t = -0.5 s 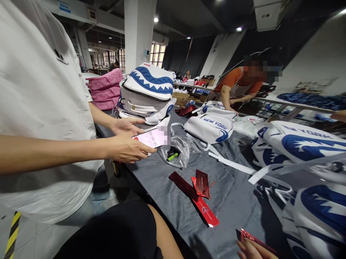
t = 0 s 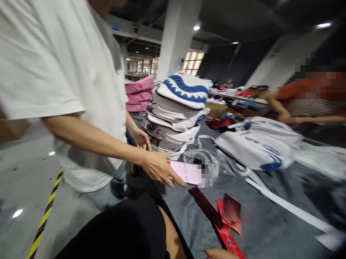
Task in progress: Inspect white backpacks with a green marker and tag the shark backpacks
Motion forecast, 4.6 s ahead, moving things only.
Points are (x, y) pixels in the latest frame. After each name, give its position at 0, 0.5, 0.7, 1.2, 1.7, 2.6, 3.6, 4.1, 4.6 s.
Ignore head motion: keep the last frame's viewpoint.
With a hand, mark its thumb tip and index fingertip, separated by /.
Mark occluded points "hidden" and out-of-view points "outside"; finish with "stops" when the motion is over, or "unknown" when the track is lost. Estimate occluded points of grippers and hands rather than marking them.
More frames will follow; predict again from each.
black smartphone: (185, 173) (185, 173) (185, 173) (185, 173) (185, 173) outside hidden hidden hidden
left hand: (178, 164)/(182, 181) (176, 179)/(172, 196) (173, 179)/(169, 195) outside (194, 241)/(199, 243) outside/(225, 249) outside outside (244, 221)/(237, 211)

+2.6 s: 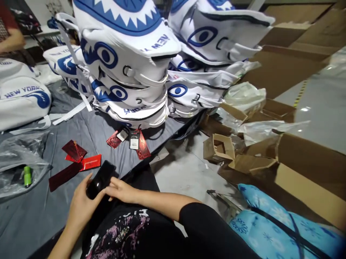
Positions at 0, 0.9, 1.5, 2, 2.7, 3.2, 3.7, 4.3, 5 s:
dark red hang tag bundle: (64, 176) (64, 176) (64, 176) (64, 176) (65, 177) hidden hidden hidden (121, 118)
left hand: (105, 187)/(92, 174) (126, 164)/(120, 152) (127, 165)/(122, 156) (80, 150)/(75, 151) (96, 158)/(100, 160) (60, 149)/(60, 142) (111, 116)/(115, 116) (137, 106)/(135, 111) (125, 107)/(125, 102)
right hand: (104, 192)/(102, 187) (188, 121)/(187, 123) unknown

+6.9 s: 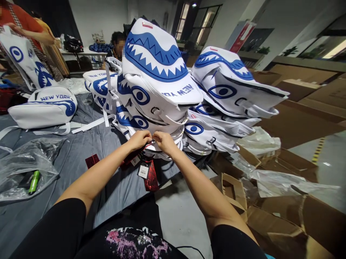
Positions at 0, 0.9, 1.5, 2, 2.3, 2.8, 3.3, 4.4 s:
dark red hang tag bundle: (135, 155) (126, 138) (130, 134) (129, 135) (129, 135) (128, 136) (135, 138) (125, 135)
red hang tag bundle: (92, 161) (92, 161) (92, 161) (92, 161) (92, 161) (92, 161) (92, 161) (115, 150)
left hand: (150, 140)/(151, 141) (151, 138)/(149, 138) (151, 138)/(152, 137) (151, 139)/(152, 138) (151, 140)/(152, 138) (151, 141)/(152, 140) (108, 141)/(110, 140) (120, 132)/(124, 131)
right hand: (154, 138)/(151, 140) (154, 137)/(152, 136) (155, 136)/(154, 136) (156, 136)/(155, 137) (153, 137)/(155, 137) (152, 138)/(155, 136) (156, 142)/(157, 140) (159, 118)/(159, 113)

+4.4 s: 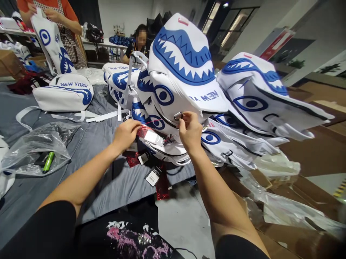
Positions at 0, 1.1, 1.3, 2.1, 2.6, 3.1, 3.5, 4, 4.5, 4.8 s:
red hang tag bundle: (131, 146) (155, 139) (168, 132) (156, 131) (152, 132) (162, 124) (169, 126) (171, 127) (169, 138) (172, 135)
left hand: (138, 128)/(141, 128) (170, 119)/(172, 118) (163, 122)/(166, 114) (161, 113)/(158, 117) (155, 119)/(159, 116) (161, 112)/(163, 113) (172, 117)/(169, 119) (170, 120)/(172, 119) (178, 124)/(178, 126) (174, 123)/(177, 126)
right hand: (181, 121)/(181, 115) (184, 125)/(182, 128) (176, 128)/(181, 131) (181, 121)/(181, 124) (182, 122)/(182, 126) (182, 122)/(182, 125) (182, 122)/(182, 125) (180, 124)/(180, 125) (182, 119)/(182, 122) (181, 116)/(181, 121)

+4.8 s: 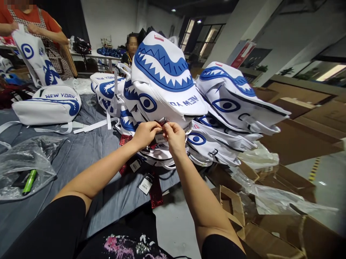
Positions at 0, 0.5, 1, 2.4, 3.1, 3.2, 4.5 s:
red hang tag bundle: (158, 140) (158, 142) (156, 145) hidden hidden hidden (162, 126)
left hand: (160, 129)/(163, 131) (162, 130)/(164, 131) (164, 129)/(164, 131) (166, 130)/(167, 129) (166, 130)/(168, 130) (165, 129)/(166, 129) (167, 132)/(168, 133)
right hand: (165, 122)/(166, 126) (165, 125)/(167, 127) (167, 126)/(167, 128) (169, 126)/(171, 128) (169, 126)/(172, 129) (169, 126)/(171, 129) (166, 129)/(171, 130)

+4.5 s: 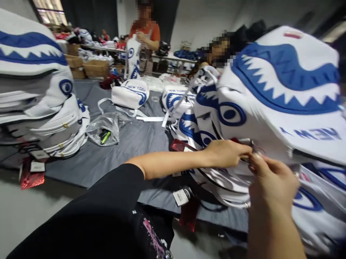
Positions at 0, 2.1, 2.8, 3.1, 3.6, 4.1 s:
red hang tag bundle: (241, 146) (226, 151) stops
clear plastic bag with green marker: (105, 129) (105, 129) (105, 129) (105, 129) (133, 149) (138, 146)
left hand: (247, 156)/(247, 157) (159, 181)/(159, 165) (175, 187)/(179, 176) (150, 171)/(152, 162) (82, 172)/(85, 166) (145, 145)/(137, 138)

